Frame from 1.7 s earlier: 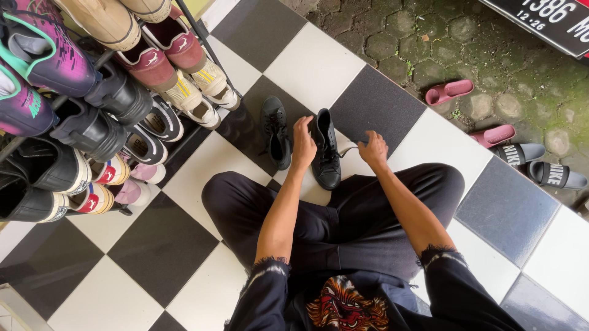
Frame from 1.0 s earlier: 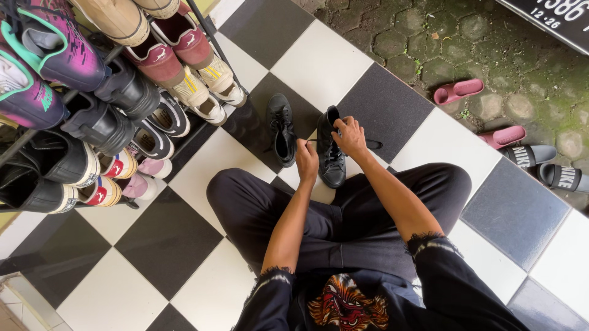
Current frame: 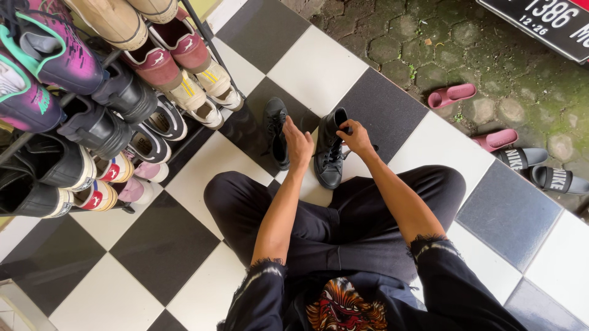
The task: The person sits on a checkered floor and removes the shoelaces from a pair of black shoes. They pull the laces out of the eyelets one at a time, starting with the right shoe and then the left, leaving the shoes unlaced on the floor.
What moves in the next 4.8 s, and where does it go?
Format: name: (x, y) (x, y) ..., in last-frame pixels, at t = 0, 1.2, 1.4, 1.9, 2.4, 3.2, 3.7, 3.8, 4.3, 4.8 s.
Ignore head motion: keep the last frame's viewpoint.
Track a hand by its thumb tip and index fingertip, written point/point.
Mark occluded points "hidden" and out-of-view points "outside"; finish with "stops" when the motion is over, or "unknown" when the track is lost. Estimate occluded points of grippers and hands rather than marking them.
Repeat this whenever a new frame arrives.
black shoelace: (332, 150) (336, 153) (341, 153) (341, 150) (345, 147) (347, 142) (358, 142) (358, 142) (361, 141) (342, 142)
left hand: (307, 130)/(290, 116) (319, 139)/(319, 136) (336, 145)/(333, 135) (326, 137)/(340, 128) (321, 137)/(333, 126) (315, 131)/(319, 122) (309, 130)/(314, 122) (309, 131)/(315, 122) (303, 138)/(312, 126) (309, 139)/(314, 137)
right hand: (337, 132)/(341, 127) (349, 137)/(349, 133) (348, 136)/(347, 134) (338, 145)/(340, 147) (343, 146)/(343, 149) (368, 138)/(366, 147) (398, 133)/(391, 136) (396, 132)/(386, 133) (338, 151)/(338, 141) (342, 145)/(345, 142)

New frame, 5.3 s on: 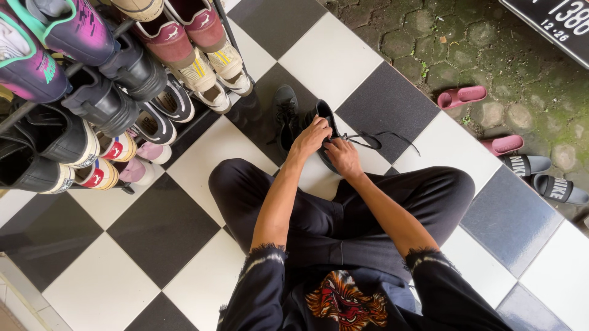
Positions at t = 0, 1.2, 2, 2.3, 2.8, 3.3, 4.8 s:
black sneaker: (329, 135) (342, 132) (341, 140) (341, 134) stops
black shoelace: (357, 139) (347, 132) (352, 136) (350, 136) (348, 133) (344, 139) (341, 136)
left hand: (321, 135)/(328, 136) (332, 134)/(333, 135) (326, 139)/(329, 134) (326, 135)/(324, 128) (326, 132)/(326, 127) (323, 138)/(334, 125) (323, 134)/(333, 125)
right hand: (328, 151)/(326, 143) (341, 142)/(342, 143) (349, 143)/(348, 145) (362, 149)/(358, 145) (373, 150)/(371, 152) (343, 150)/(347, 145) (334, 159)/(336, 156)

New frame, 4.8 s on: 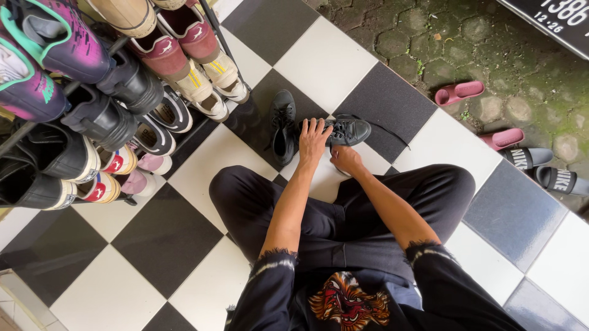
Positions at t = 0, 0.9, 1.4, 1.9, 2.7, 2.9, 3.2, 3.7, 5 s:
black sneaker: (338, 131) (340, 131) (339, 135) (334, 145) (336, 148) (332, 148) (331, 147) stops
left hand: (321, 135)/(330, 126) (329, 145)/(328, 141) (326, 142)/(326, 139) (320, 145)/(322, 148) (321, 145)/(321, 147) (322, 145)/(322, 142) (321, 141)/(322, 136) (323, 140)/(323, 138) (317, 143)/(319, 140)
right hand: (333, 159)/(335, 156) (347, 143)/(342, 143) (331, 153)/(334, 148) (344, 142)/(343, 134) (348, 106)/(344, 102) (339, 147)/(336, 141) (334, 157)/(337, 152) (326, 147)/(332, 149) (343, 151)/(345, 156)

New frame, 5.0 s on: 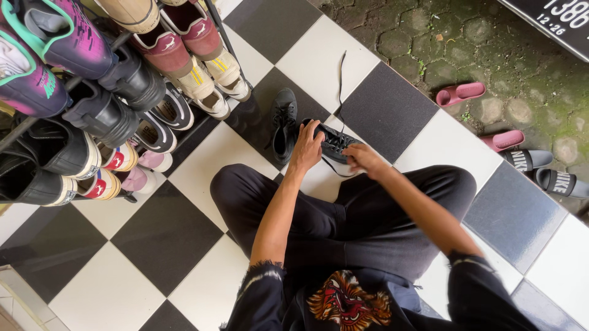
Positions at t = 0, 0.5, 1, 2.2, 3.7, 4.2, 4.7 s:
black shoelace: (337, 144) (339, 108) (336, 126) (338, 137) (330, 141) stops
left hand: (318, 143)/(320, 140) (317, 143)/(318, 141) (322, 144)/(322, 137) (332, 153)/(321, 133) (322, 141)/(323, 128) (322, 136)/(319, 126) (322, 136)/(319, 126)
right hand: (344, 150)/(346, 155) (350, 45)/(352, 26) (346, 135)/(340, 129) (343, 152)/(341, 145) (332, 160)/(334, 156) (345, 160)/(344, 148) (329, 155)/(329, 151)

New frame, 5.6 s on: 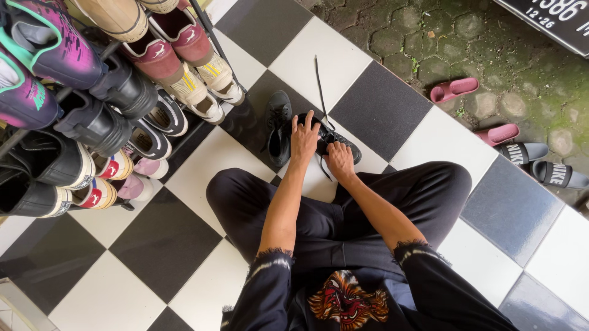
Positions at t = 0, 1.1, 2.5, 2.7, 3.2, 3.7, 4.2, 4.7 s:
black sneaker: (327, 140) (331, 135) (327, 139) (332, 139) (327, 139) (328, 147) (328, 148) (321, 153)
left hand: (319, 136)/(316, 126) (321, 146)/(327, 137) (313, 142)/(318, 143) (312, 144)/(318, 143) (308, 144)/(315, 143) (310, 142)/(315, 142) (314, 139)/(316, 138) (327, 139)/(310, 128)
right hand: (326, 157)/(330, 151) (330, 147)/(332, 145) (337, 146)/(340, 142) (334, 172)/(339, 171) (331, 137)/(335, 131) (340, 138)/(337, 139) (346, 131)/(344, 134) (337, 143)/(333, 150)

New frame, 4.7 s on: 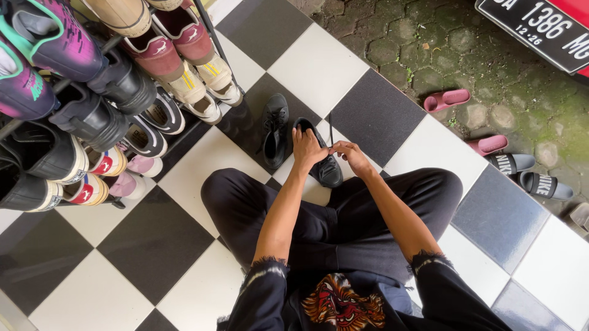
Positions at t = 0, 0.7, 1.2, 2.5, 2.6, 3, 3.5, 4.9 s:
black sneaker: (320, 156) (328, 135) (312, 135) (314, 143) (317, 141) (319, 139) (315, 135) (326, 140)
black shoelace: (330, 150) (330, 158) (333, 153) (344, 165) (349, 163) (348, 164) (322, 158) (327, 140)
left hand: (326, 142)/(310, 131) (329, 124)/(326, 119) (304, 115)/(298, 113) (308, 118)/(300, 115) (313, 117)/(307, 112) (307, 135)/(305, 128) (323, 157)/(318, 157) (364, 86)/(368, 79)
right hand: (336, 147)/(332, 153) (331, 142)/(339, 141) (358, 158)/(355, 162) (372, 130)/(372, 132) (381, 129)/(379, 133) (372, 136)/(383, 137) (328, 167)/(340, 155) (334, 157)/(338, 154)

